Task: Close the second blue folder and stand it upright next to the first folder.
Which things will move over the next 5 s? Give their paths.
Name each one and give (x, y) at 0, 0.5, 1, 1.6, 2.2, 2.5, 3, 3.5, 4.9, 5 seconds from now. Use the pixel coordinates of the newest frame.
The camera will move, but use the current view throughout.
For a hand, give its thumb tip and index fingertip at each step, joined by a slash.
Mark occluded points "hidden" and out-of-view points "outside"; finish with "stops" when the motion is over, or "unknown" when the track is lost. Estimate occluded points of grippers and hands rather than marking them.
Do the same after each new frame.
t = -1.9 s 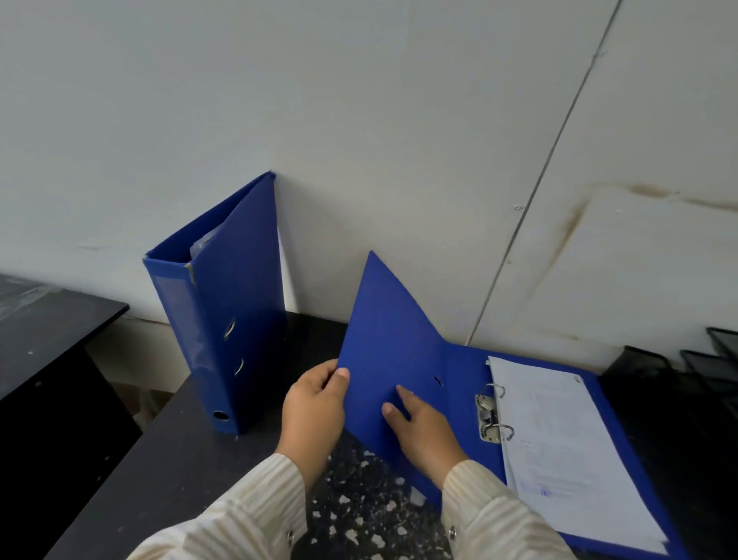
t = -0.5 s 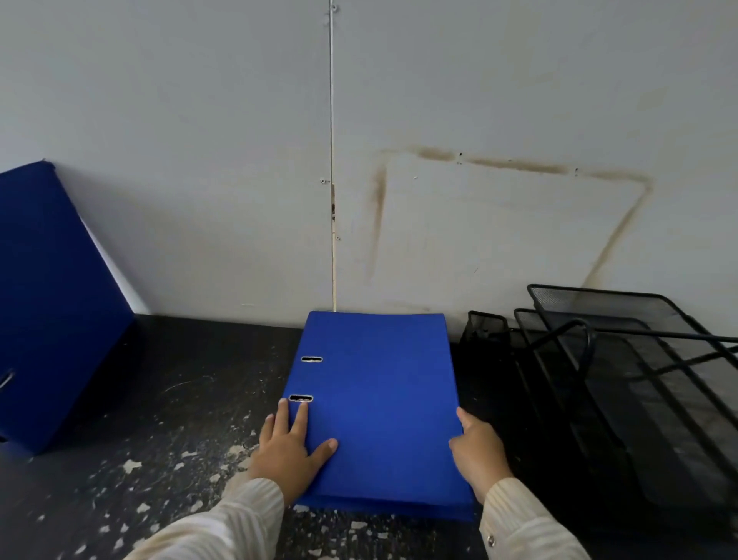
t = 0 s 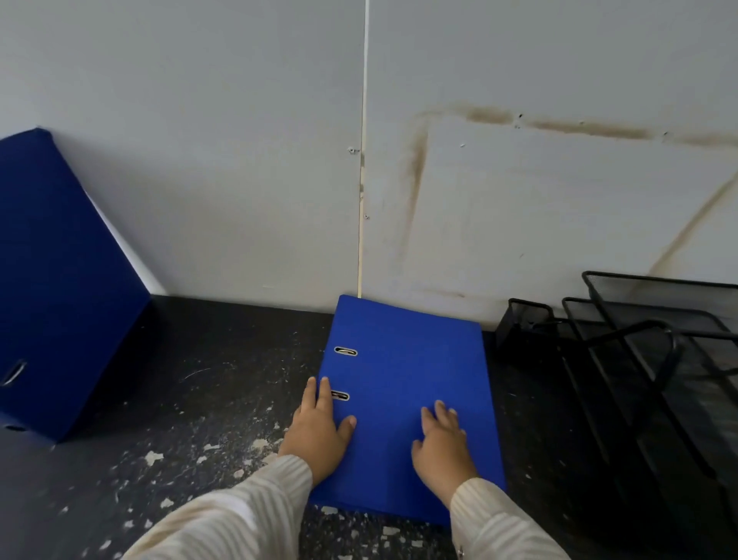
left hand: (354, 413)/(324, 374) (331, 343)/(339, 344) (332, 339)/(334, 345) (331, 362)/(333, 365) (341, 376)/(335, 365) (346, 390)/(343, 368) (345, 392)/(336, 369) (342, 391)/(336, 339) (350, 348)/(341, 344) (350, 349)/(335, 342)
right hand: (418, 433)/(426, 401) (367, 384)/(363, 351) (365, 375)/(361, 345) (353, 415)/(356, 374) (355, 414)/(357, 376) (351, 412)/(354, 375) (350, 413)/(354, 376) (355, 397)/(358, 362) (358, 384)/(362, 350) (358, 383)/(362, 349)

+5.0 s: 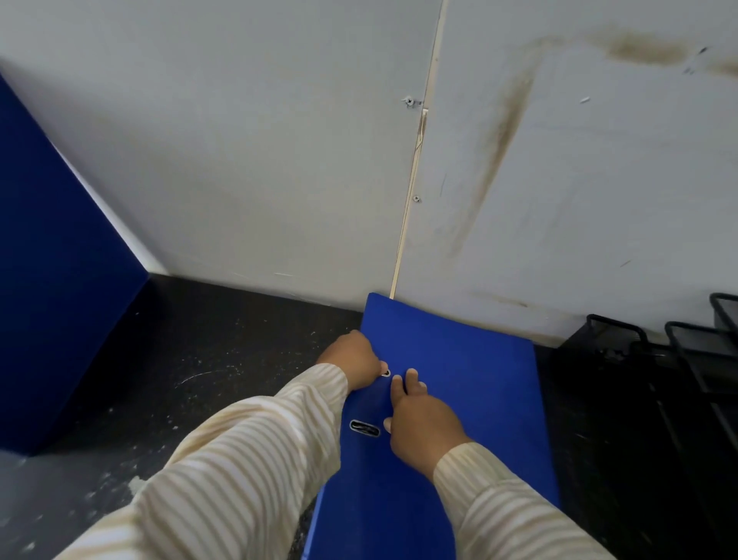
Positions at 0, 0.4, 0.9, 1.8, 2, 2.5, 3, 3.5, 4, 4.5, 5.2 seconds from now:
left hand: (381, 363)/(362, 350) (385, 364)/(358, 344) (387, 365)/(364, 347) (373, 420)/(361, 382) (377, 425)/(356, 392) (379, 431)/(357, 344) (385, 359)/(364, 356) (388, 363)/(362, 355) (388, 364)/(364, 364) (385, 424)/(357, 386) (388, 421)/(346, 423)
right hand: (391, 411)/(396, 366) (390, 413)/(395, 367) (387, 424)/(395, 374) (386, 457)/(394, 401) (385, 457)/(395, 401) (384, 458)/(393, 401) (382, 457)/(391, 400) (383, 456)/(393, 399) (383, 458)/(394, 400) (386, 459)/(399, 401) (391, 472)/(421, 433)

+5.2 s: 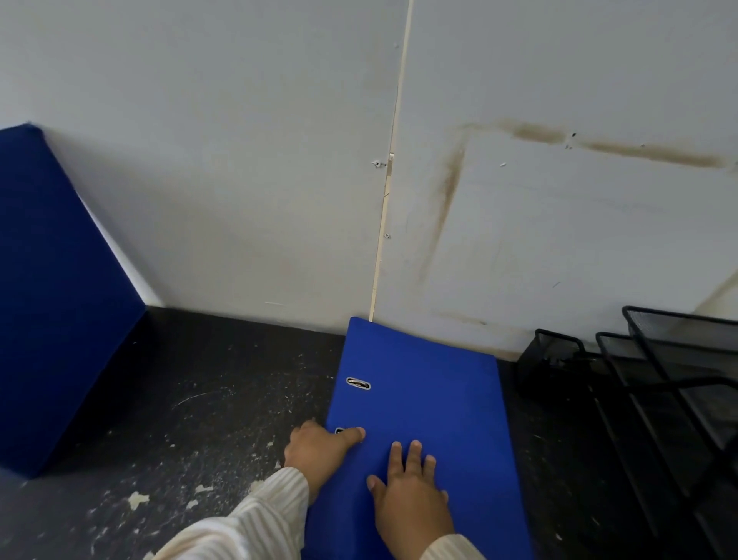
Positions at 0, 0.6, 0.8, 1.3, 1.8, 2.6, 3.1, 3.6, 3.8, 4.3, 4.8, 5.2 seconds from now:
blue lever arch folder with white spine label: (417, 441) (420, 446) (419, 452) (416, 440) (449, 453) (523, 502) (518, 496) (508, 498) (493, 498) (417, 474) (181, 446) outside
left hand: (369, 426)/(331, 435) (366, 432)/(366, 441) (366, 443)/(367, 451) (370, 483)/(344, 426) (424, 559)/(400, 443) outside/(520, 503) outside/(516, 481) outside/(519, 512) outside/(508, 524) outside/(415, 470) outside/(173, 444) outside/(2, 423)
right hand: (373, 473)/(399, 439) (379, 473)/(402, 437) (380, 481)/(402, 443) (359, 450)/(395, 406) (395, 532)/(434, 403) outside/(506, 466) outside/(511, 463) outside/(506, 459) outside/(491, 459) (383, 541)/(417, 438) (131, 545)/(207, 414) outside/(33, 406)

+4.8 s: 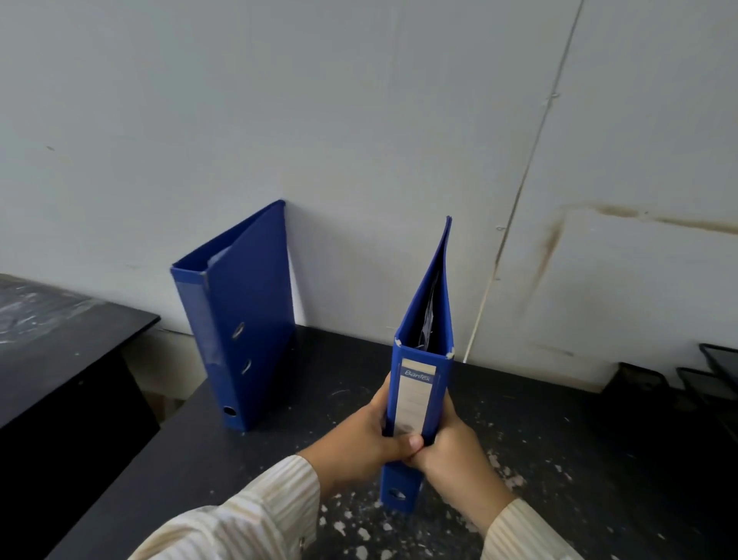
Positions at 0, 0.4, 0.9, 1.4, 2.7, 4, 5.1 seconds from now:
blue lever arch folder with white spine label: (419, 381) (315, 362) (257, 361) (220, 357) (209, 327) (221, 308) (220, 308)
left hand: (421, 439)/(417, 378) (311, 418)/(317, 360) (253, 409)/(263, 354) (233, 362)/(233, 308) (200, 277)/(209, 270) (213, 282)/(204, 275) (215, 282)/(204, 278)
right hand: (392, 436)/(420, 370) (290, 413)/(323, 355) (237, 418)/(270, 360) (233, 370)/(257, 291) (219, 319)/(224, 312) (226, 294)/(235, 291) (223, 295)/(236, 293)

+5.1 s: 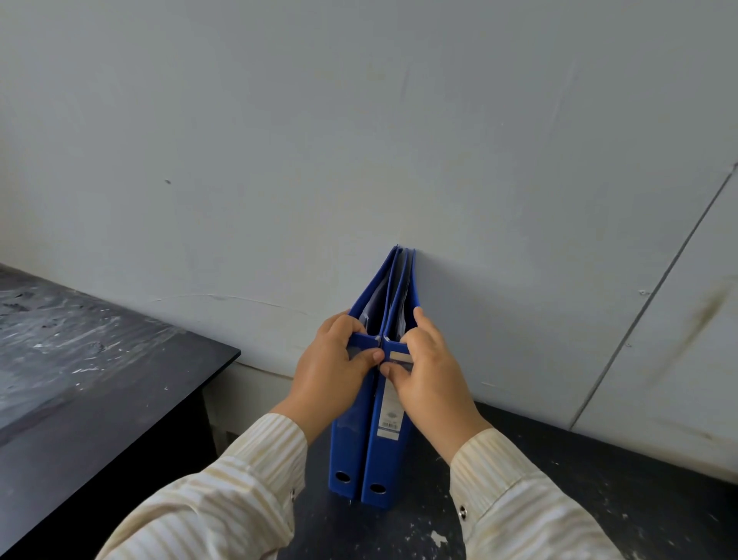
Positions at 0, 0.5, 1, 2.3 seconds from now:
left hand: (377, 345)/(366, 340) (377, 345)/(366, 340) (377, 346)/(366, 338) (398, 348)/(389, 310)
right hand: (384, 360)/(402, 359) (386, 360)/(404, 358) (386, 359)/(402, 358) (400, 364)/(417, 314)

